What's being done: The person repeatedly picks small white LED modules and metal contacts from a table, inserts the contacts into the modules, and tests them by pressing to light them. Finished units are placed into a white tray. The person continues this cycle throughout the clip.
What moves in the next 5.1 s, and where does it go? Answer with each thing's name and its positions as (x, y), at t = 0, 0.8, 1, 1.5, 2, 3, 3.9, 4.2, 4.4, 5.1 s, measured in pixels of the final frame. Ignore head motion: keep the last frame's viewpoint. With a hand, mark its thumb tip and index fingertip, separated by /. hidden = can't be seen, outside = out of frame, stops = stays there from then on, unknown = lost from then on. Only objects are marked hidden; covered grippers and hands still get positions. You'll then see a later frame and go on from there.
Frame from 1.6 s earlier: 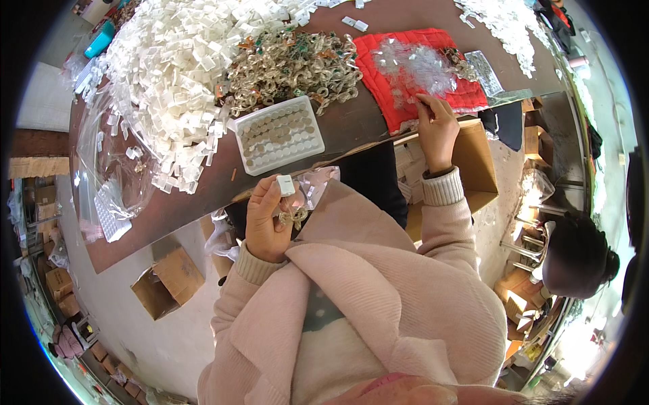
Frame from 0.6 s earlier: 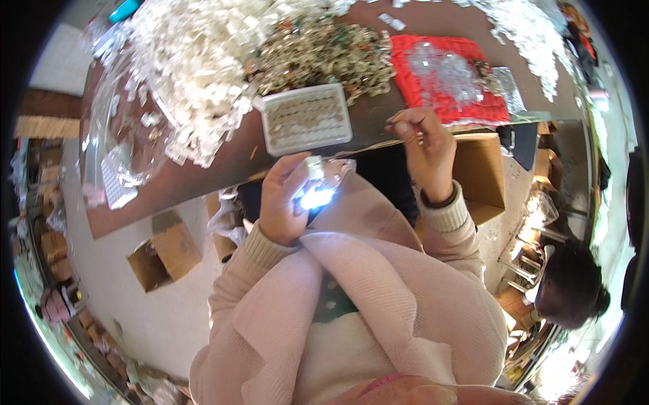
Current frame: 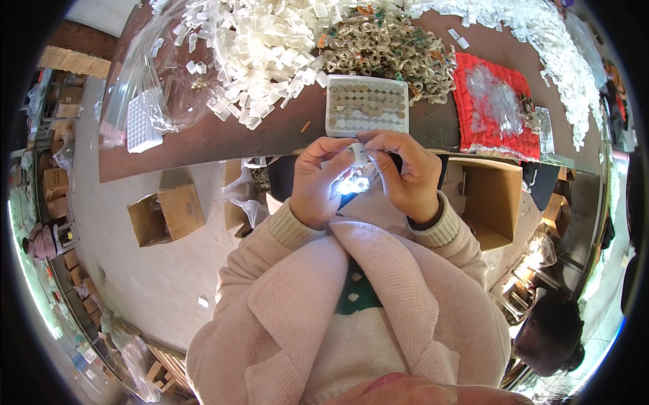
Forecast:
white battery case with coiled LED string: (357, 156) (294, 167) (277, 161) hidden hidden hidden hidden hidden hidden hidden
white hinged plastic battery case: hidden hidden (303, 69) (312, 94) (326, 130) (301, 132) (308, 132) (300, 121) (309, 129) (296, 132)
coiled LED wire with small circuit board: hidden hidden hidden hidden hidden (382, 13) outside (334, 95) (326, 126) (323, 134)
left hand: (344, 154)/(349, 143) (288, 146)/(291, 139) (290, 151)/(289, 141) (309, 168)/(319, 142) (326, 166)/(314, 142) (299, 144)/(308, 128) (306, 145)/(315, 131) (297, 139)/(307, 119) (306, 147)/(312, 126) (304, 147)/(296, 125)
right hand: (371, 152)/(371, 145) (318, 74)/(314, 72) (320, 66)/(319, 58) (327, 110)/(330, 98) (340, 151)/(346, 137) (378, 14)/(379, 5) outside (344, 99)/(335, 78) (344, 130)/(325, 113) (336, 136)/(332, 125)

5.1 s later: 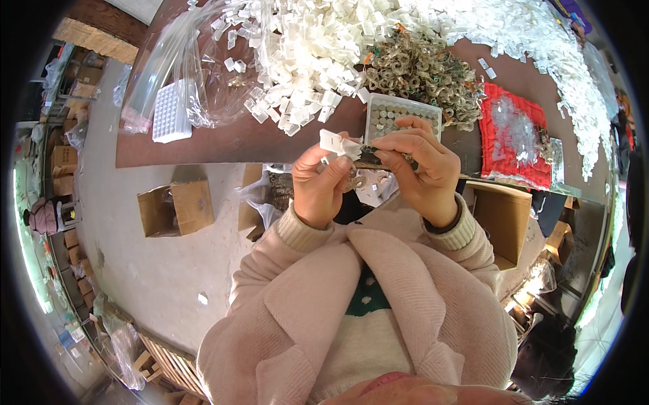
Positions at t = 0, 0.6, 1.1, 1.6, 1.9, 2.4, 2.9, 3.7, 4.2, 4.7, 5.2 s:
white hinged plastic battery case: (340, 145) (336, 148) (343, 142) (339, 142) (343, 152) (355, 150) (374, 144) (356, 149) (363, 146) (367, 155) (362, 164)
coiled LED wire with small circuit board: (369, 151) (355, 163) (358, 166) (355, 166) (356, 183) (364, 184) (377, 185) (362, 188) (368, 189) (366, 198) (371, 199)
left hand: (346, 160)/(340, 138) (346, 165)/(332, 147) (347, 166)/(331, 151) (340, 166)/(329, 152) (335, 163)/(336, 158) (347, 165)/(346, 153) (364, 165)/(365, 149) (346, 162)/(348, 152) (351, 161)/(355, 150) (353, 171)/(359, 159) (345, 160)/(354, 151)
right hand: (380, 154)/(380, 144) (363, 174)/(359, 157) (363, 169)/(369, 160) (355, 173)/(360, 157) (401, 169)/(401, 152) (414, 141)/(415, 134) (390, 166)/(386, 154) (396, 139)/(392, 125) (378, 158)/(375, 151) (382, 154)/(384, 132) (369, 178)/(367, 164)

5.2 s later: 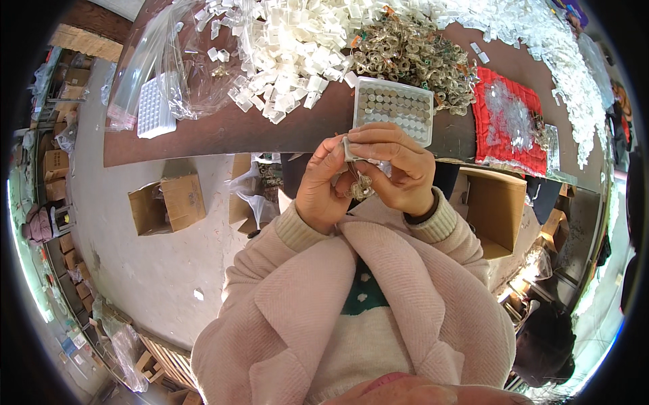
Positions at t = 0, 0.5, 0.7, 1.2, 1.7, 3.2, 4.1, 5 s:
white hinged plastic battery case: (351, 150) (345, 149) (353, 154) (352, 153) (354, 154) (289, 111) hidden hidden
coiled LED wire with small circuit board: (361, 186) (352, 186) (357, 186) (358, 188) (360, 190) (312, 131) hidden hidden
left hand: (332, 146)/(342, 137) (331, 148)/(342, 140) (340, 151)/(347, 144) (336, 148)/(345, 143) (339, 149)/(347, 144) (289, 114)/(288, 93) (327, 136)/(323, 128) (330, 140)/(334, 118)
right hand: (358, 164)/(355, 149) (362, 178)/(355, 154) (452, 144)/(451, 132) (497, 145)/(498, 138) (509, 143)/(512, 133) (389, 157)/(388, 139) (357, 139)/(355, 116) (438, 36)/(444, 31)

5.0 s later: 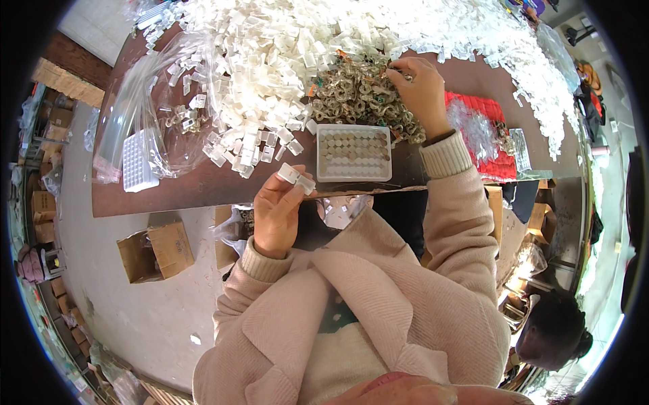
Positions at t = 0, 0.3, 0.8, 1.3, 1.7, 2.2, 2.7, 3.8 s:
white hinged plastic battery case: (296, 178) (304, 175) (321, 180) (314, 191) (309, 187) (308, 189) (302, 175) (279, 174)
coiled LED wire with small circuit board: (393, 69) (416, 63) (344, 173) (336, 184) (329, 192) (324, 199) (320, 194) (307, 206)
left hand: (297, 187)/(299, 167) (305, 185)/(308, 167) (320, 195)/(326, 173) (322, 205)/(317, 181) (317, 202)/(306, 182) (317, 206)/(306, 186) (309, 198)/(296, 186) (278, 190)/(274, 180)
right hand: (390, 70)/(395, 64) (418, 68)/(416, 54) (355, 177)/(346, 162) (342, 189)/(339, 176) (337, 193)/(334, 185) (334, 206)/(327, 192) (324, 200)/(321, 182) (368, 185)/(367, 172)

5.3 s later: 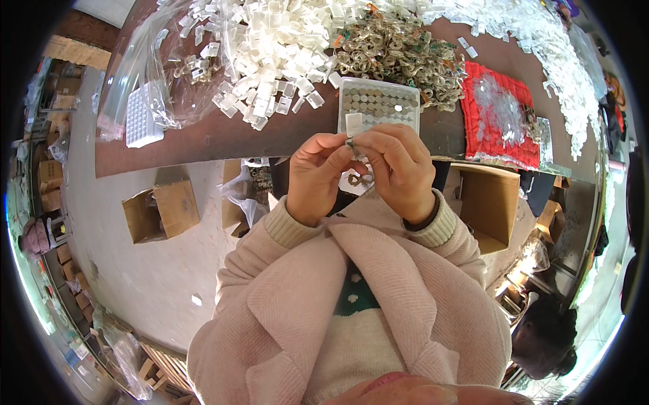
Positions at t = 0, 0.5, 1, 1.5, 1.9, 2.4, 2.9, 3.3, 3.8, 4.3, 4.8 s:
white hinged plastic battery case: (354, 130) (328, 133) (326, 128) (338, 131) (339, 136) (338, 146) (336, 148) (344, 155) stops
coiled LED wire with small circuit board: (357, 177) (339, 173) (339, 167) (341, 175) (331, 182) (341, 181) (332, 184) (346, 187) (352, 184) (347, 184) (347, 185)
left hand: (339, 150)/(342, 138) (318, 147)/(318, 138) (315, 141)/(316, 132) (325, 147)/(329, 140) (326, 147)/(331, 140) (322, 143)/(334, 136) (314, 148)/(334, 140) (330, 149)/(339, 147) (333, 152)/(342, 142) stops
right hand: (369, 150)/(364, 138) (359, 127)/(350, 115) (361, 129)/(355, 121) (351, 144)/(348, 136) (354, 143)/(353, 125) (347, 161)/(342, 149) (361, 174)/(352, 155) (493, 139)/(497, 134) (497, 134)/(498, 131) (494, 133)/(495, 129) (487, 139)/(489, 134)

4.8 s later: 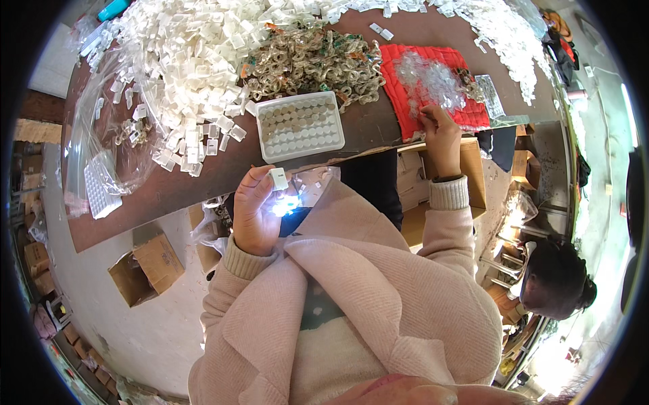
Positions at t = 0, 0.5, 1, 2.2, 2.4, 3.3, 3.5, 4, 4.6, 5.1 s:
coiled LED wire with small circuit board: hidden hidden hidden (358, 96) (372, 100) (274, 171) (277, 172) (269, 168) (268, 167) (270, 149)
white hinged plastic battery case: hidden hidden hidden hidden hidden hidden hidden hidden (245, 153) (270, 178)
left hand: (264, 176)/(272, 166) (267, 181)/(272, 166) (267, 184)/(270, 169) (273, 177)/(283, 168) (282, 180)/(289, 168) (272, 179)/(268, 161) (270, 179)/(269, 161) (242, 159)/(235, 150) (234, 169)/(230, 170) (270, 177)/(258, 160)
right hand: (425, 115)/(425, 109) (417, 112)/(415, 107) (295, 172)/(290, 166) (364, 98)/(366, 90) (373, 96)/(373, 92) (285, 167)/(279, 160) (286, 169)/(280, 157) (287, 173)/(273, 163) (279, 164)/(270, 157) (282, 152)/(275, 142)

